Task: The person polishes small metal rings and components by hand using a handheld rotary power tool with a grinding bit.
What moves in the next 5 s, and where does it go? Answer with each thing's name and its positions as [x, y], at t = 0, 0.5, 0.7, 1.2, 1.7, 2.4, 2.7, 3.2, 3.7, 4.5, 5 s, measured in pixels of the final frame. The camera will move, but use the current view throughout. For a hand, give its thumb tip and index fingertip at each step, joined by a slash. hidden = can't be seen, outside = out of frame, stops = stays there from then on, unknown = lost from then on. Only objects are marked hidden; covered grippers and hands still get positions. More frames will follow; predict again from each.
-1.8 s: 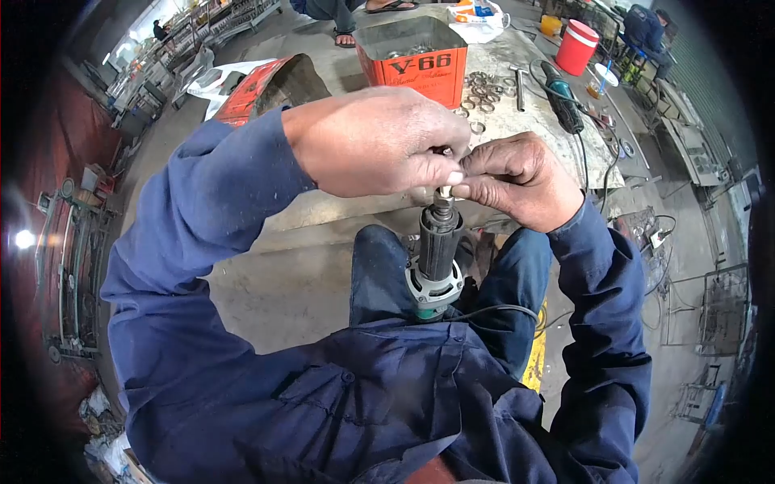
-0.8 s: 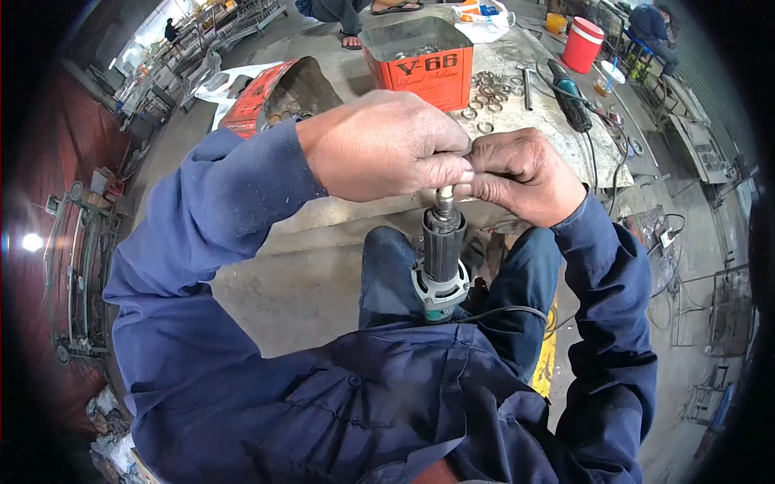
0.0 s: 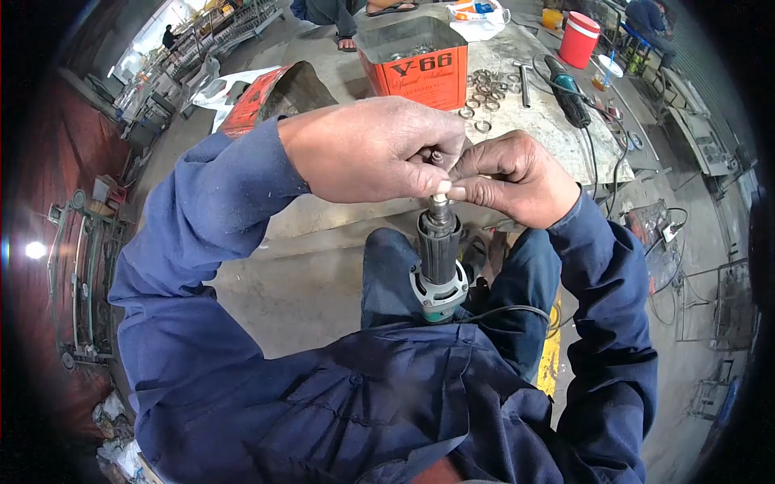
green and black rotary die grinder: [440, 261] [436, 263] [447, 258] [457, 236] [454, 237] [527, 179] [582, 206] [613, 261] [544, 231] [543, 195] [528, 220]
thin roll of pale tape: hidden hidden [486, 191] [551, 145] [563, 156] stops
left hand: [451, 186]/[429, 170] [439, 179]/[428, 162] [442, 182]/[432, 161] [457, 155]/[444, 141] [457, 156]/[455, 145] [517, 277]/[525, 253] [557, 294]/[562, 265] [581, 342]/[590, 313] [475, 286]/[476, 277] [377, 235]/[379, 233] [305, 152]/[303, 152]
right hand: [455, 192]/[454, 188] [459, 195]/[460, 182] [461, 188]/[462, 180] [542, 149]/[544, 129] [462, 165]/[446, 161] [539, 224]/[561, 151] [590, 230]/[604, 198] [639, 182]/[629, 182] [526, 196]/[534, 198] [531, 201]/[536, 196] [515, 223]/[523, 213]

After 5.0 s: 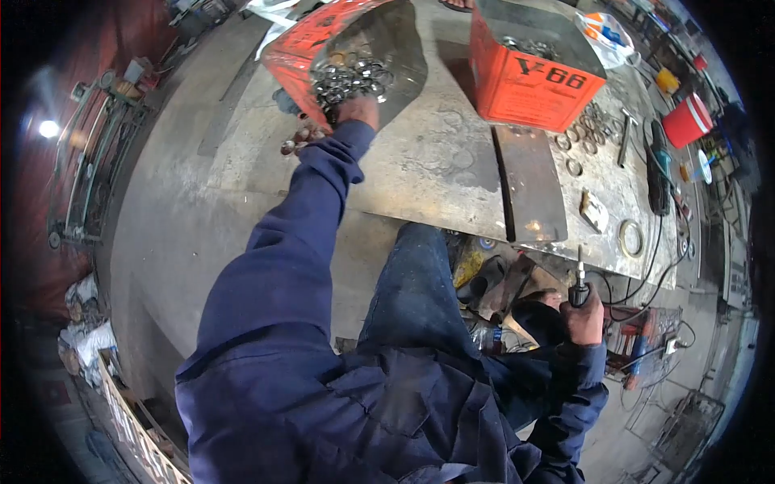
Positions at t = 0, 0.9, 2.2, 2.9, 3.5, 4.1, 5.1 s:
green and black rotary die grinder: [579, 302] [581, 303] [548, 274] [545, 271] [539, 271] [543, 269] [550, 269]
left hand: [369, 106]/[366, 103] [549, 223]/[537, 228] [556, 231]/[544, 236] [552, 229]/[543, 237] [550, 230]/[542, 239] [546, 229]/[536, 237] [548, 231]/[539, 234]
right hand: [566, 299]/[578, 291] [569, 308]/[583, 294] [544, 286]/[552, 278] [538, 282]/[547, 274] [534, 283]/[542, 272] [538, 281]/[545, 274] [544, 282]/[552, 269]

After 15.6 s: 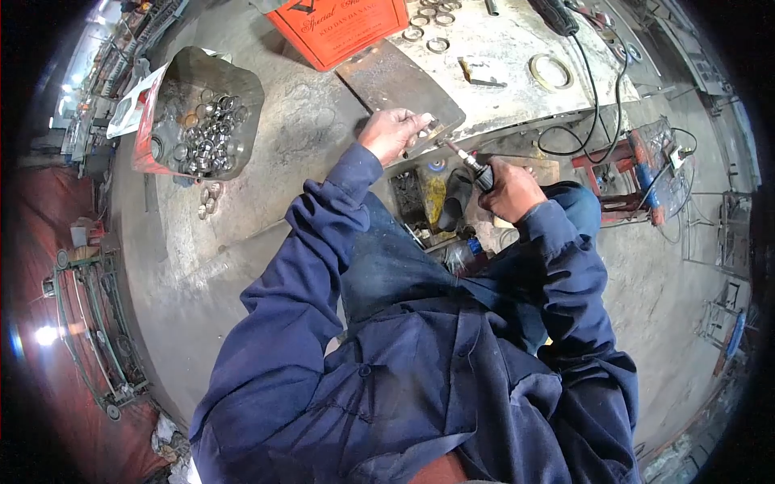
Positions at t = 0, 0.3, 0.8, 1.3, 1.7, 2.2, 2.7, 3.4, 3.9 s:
green and black rotary die grinder: [487, 179] [465, 165] [460, 161] [467, 154] [484, 169] [503, 186] [502, 190] [503, 195] [517, 185]
small shiny metal ring: [430, 122] [426, 123] [426, 126] [426, 122] [429, 122] [437, 119] [423, 123] [353, 12] hidden
left hand: [428, 119]/[426, 131] [422, 123]/[421, 133] [422, 127]/[423, 137] [424, 124]/[423, 135] [424, 119]/[416, 130] [437, 116]/[419, 125] [426, 119]/[414, 129] [360, 10]/[355, 22] [281, 36]/[277, 43]
right hand: [484, 196]/[492, 176] [467, 181]/[475, 165] [462, 180]/[469, 163] [466, 173]/[473, 157] [479, 189]/[486, 170] [499, 204]/[510, 184] [500, 208]/[511, 189] [496, 209]/[508, 182] [509, 202]/[514, 177]

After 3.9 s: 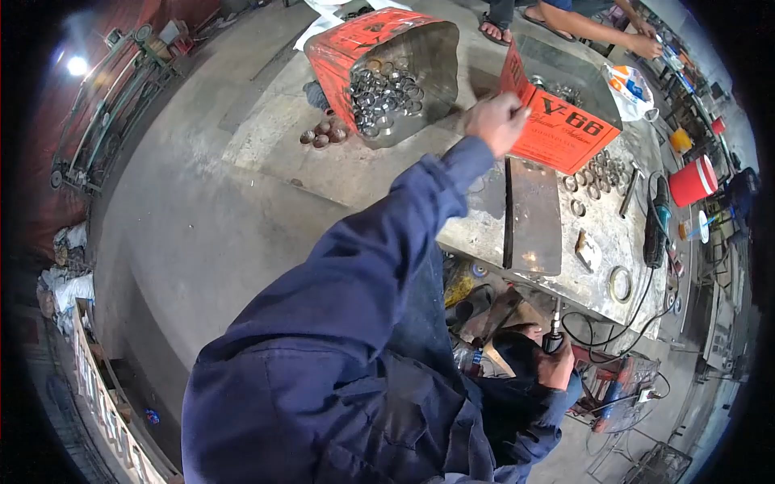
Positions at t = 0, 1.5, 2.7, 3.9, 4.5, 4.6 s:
green and black rotary die grinder: [552, 344] [547, 334] [530, 301] [531, 302] stops
left hand: [530, 115]/[518, 111] [545, 261]/[534, 263] stops
right hand: [539, 350]/[554, 337] [536, 344]/[551, 335] [524, 311]/[533, 306] [526, 315]/[535, 309] stops

